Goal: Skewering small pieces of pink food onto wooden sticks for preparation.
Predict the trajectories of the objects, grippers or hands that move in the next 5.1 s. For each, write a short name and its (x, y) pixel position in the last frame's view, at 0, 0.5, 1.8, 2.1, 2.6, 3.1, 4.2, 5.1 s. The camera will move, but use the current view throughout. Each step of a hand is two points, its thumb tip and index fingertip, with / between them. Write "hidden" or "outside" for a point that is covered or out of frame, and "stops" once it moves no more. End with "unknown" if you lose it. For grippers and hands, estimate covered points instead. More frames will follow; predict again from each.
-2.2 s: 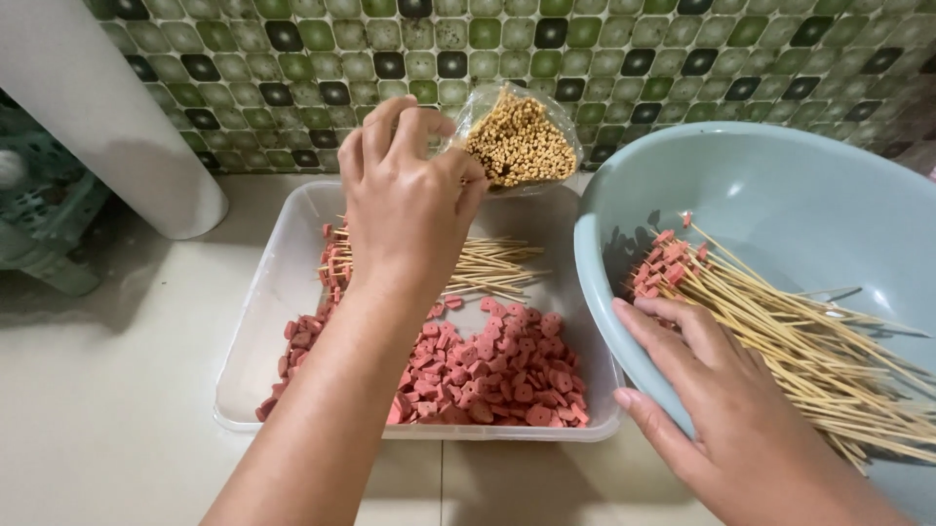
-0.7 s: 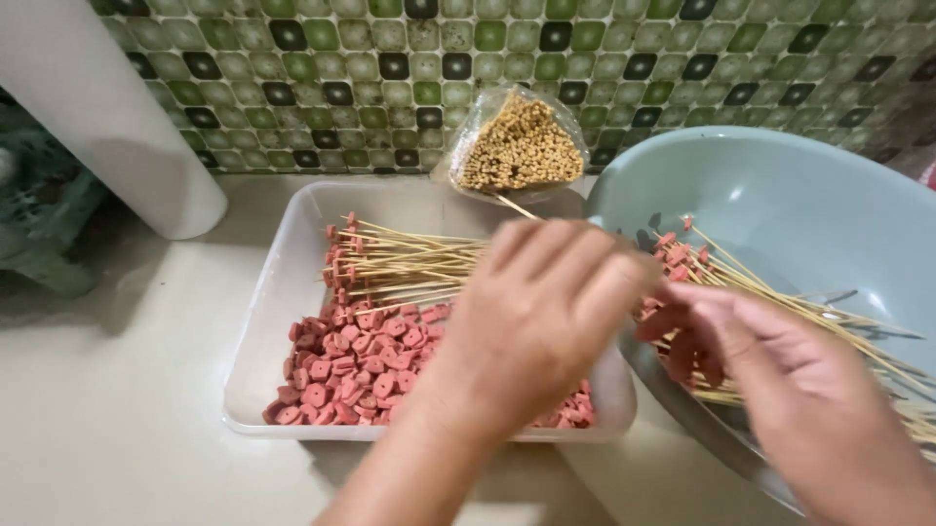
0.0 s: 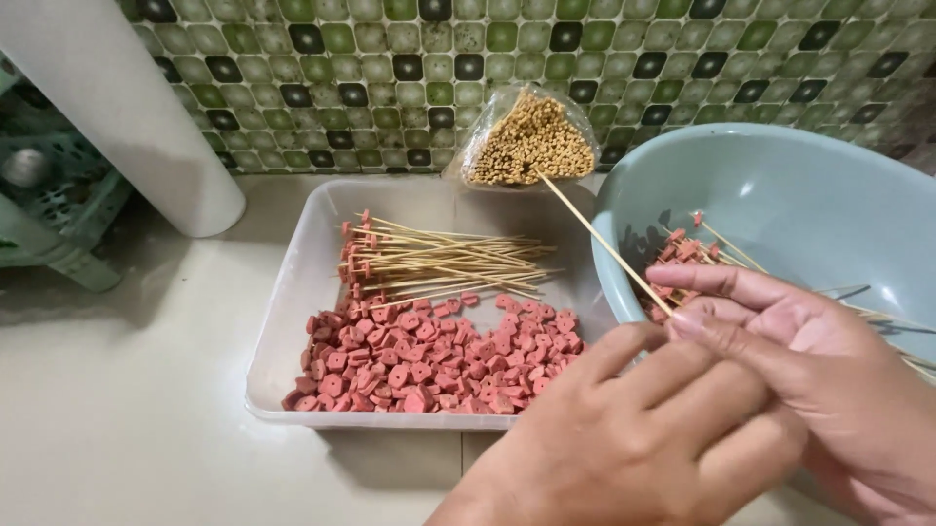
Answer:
thin wooden skewer: (629, 270) (644, 272) (554, 293) (556, 293) (558, 294) (556, 299) (555, 309) (558, 323)
small pink food slice: hidden hidden hidden (495, 279) (484, 276) hidden (478, 281) (477, 297)
left hand: (768, 394)/(747, 427) (514, 355)/(515, 336) (502, 271)/(490, 253) (484, 263)/(472, 242) (477, 257)/(458, 242) (473, 261)/(467, 252) (478, 273)/(463, 244) (487, 293)/(485, 267)
right hand: (680, 315)/(646, 273) (699, 327)/(670, 303) (676, 369)/(638, 321) (679, 368)/(640, 319) (680, 372)/(640, 320) (681, 373)/(639, 322) (683, 378)/(638, 324) (675, 376)/(633, 336)

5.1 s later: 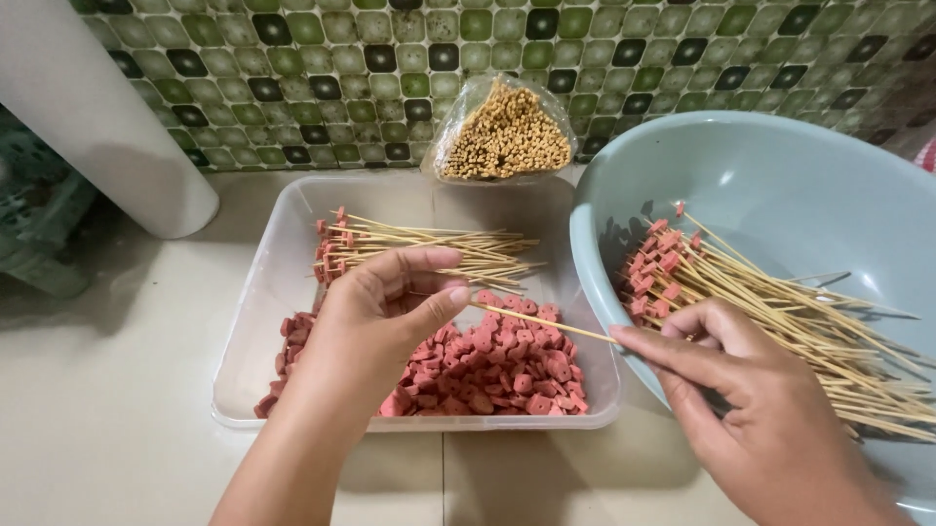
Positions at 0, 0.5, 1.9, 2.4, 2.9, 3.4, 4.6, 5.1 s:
thin wooden skewer: (538, 320) (533, 324) (421, 238) hidden hidden hidden hidden hidden
left hand: (465, 292)/(463, 264) (448, 300)/(467, 269) (356, 239)/(367, 245) (371, 246)/(377, 244) (454, 171)/(446, 160) (503, 173)/(482, 172) (510, 131)/(505, 144) (497, 129)/(499, 131)
right hand: (659, 372)/(615, 332) (659, 367)/(612, 329) (584, 439)/(575, 384) (582, 435)/(577, 392) (582, 436)/(588, 406) (560, 441)/(561, 376) (489, 405)/(504, 417) (631, 374)/(603, 309)

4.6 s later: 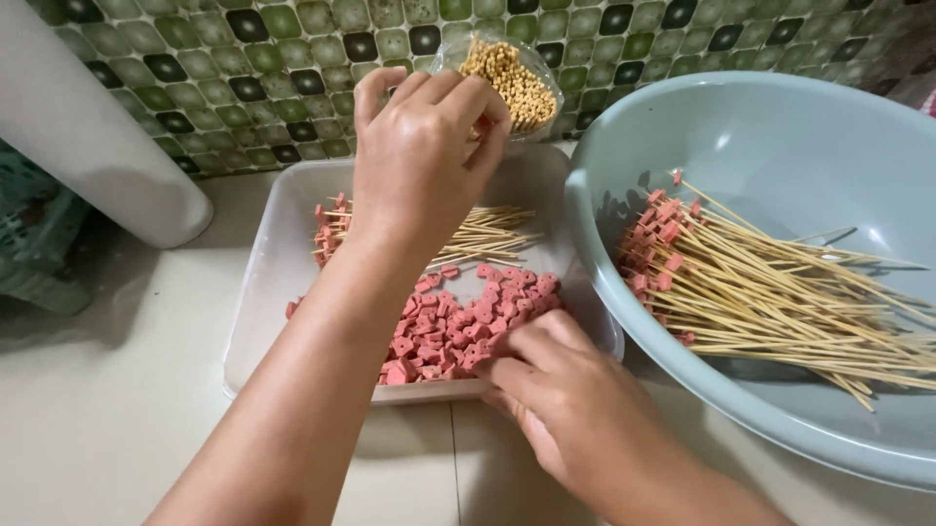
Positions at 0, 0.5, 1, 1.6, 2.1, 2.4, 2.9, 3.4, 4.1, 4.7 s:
thin wooden skewer: hidden hidden (548, 173) (615, 259) (569, 274) (541, 270) (523, 285) (515, 285) (516, 289) (516, 281)
small pink food slice: hidden hidden hidden hidden hidden hidden hidden (432, 269) (445, 283) (442, 280)
left hand: (493, 110)/(490, 124) (476, 108)/(478, 109) (605, 241)/(607, 223) (537, 275)/(522, 240) (455, 341)/(474, 325) (426, 337)/(470, 339) (394, 340)/(421, 334) (419, 256)/(432, 250) (437, 264)/(440, 255) (444, 267)/(443, 253)
right hand: (493, 390)/(509, 401) (634, 349)/(601, 286) (669, 242)/(625, 229) (625, 273)/(597, 238) (639, 293)/(602, 282) (631, 299)/(593, 281) (622, 323)/(585, 294) (633, 326)/(588, 289) (635, 328)/(590, 293) (653, 321)/(594, 285)

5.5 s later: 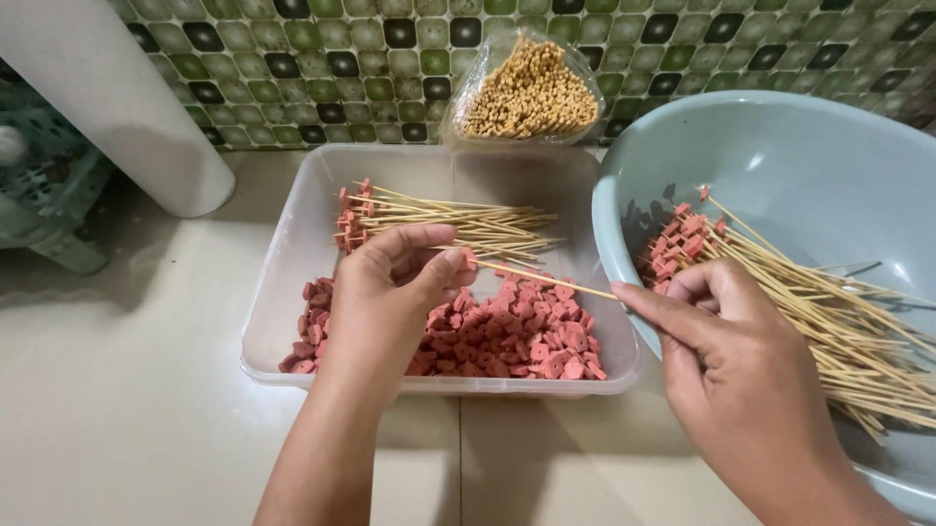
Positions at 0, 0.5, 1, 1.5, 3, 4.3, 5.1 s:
small pink food slice: (468, 260) (469, 259) (469, 259) (477, 249) (334, 195) stops
left hand: (456, 252)/(456, 239) (466, 257)/(456, 229) (474, 260)/(455, 227) (501, 262)/(482, 236) (464, 218)/(453, 229) (560, 296)/(560, 262) (553, 313)/(555, 316)
right hand: (677, 331)/(616, 289) (676, 331)/(618, 286) (671, 322)/(620, 287) (676, 310)/(622, 275) (632, 350)/(626, 275) stops

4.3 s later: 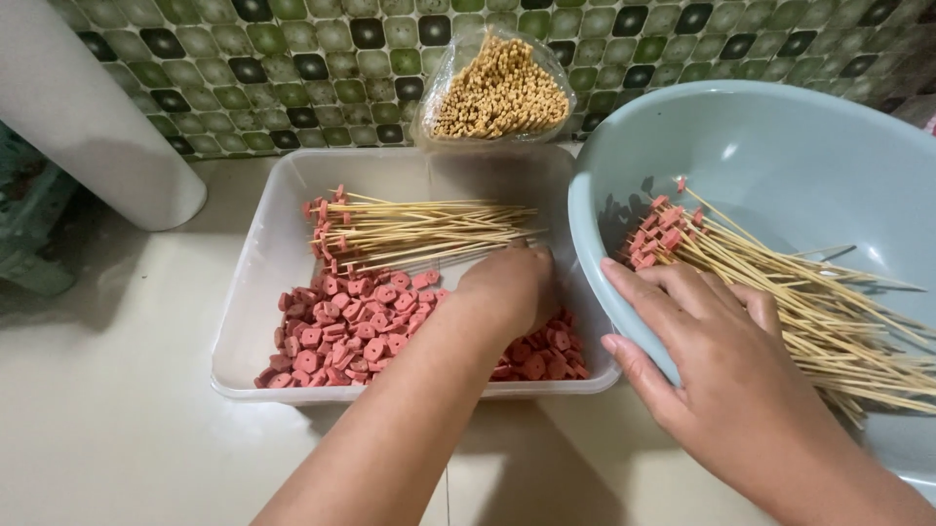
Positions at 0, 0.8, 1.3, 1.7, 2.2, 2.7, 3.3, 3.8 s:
left hand: (544, 296)/(543, 262) (537, 315)/(540, 317) (559, 325)/(535, 352) (494, 134)/(491, 113) (497, 130)/(489, 131) (488, 125)/(488, 140) (526, 125)/(538, 146) (733, 365)/(722, 395)
right hand: (613, 348)/(604, 274) (615, 347)/(603, 274) (617, 347)/(604, 273) (618, 343)/(604, 283) (617, 345)/(602, 287) (615, 346)/(600, 287) (644, 307)/(626, 268) (627, 253)/(597, 224)

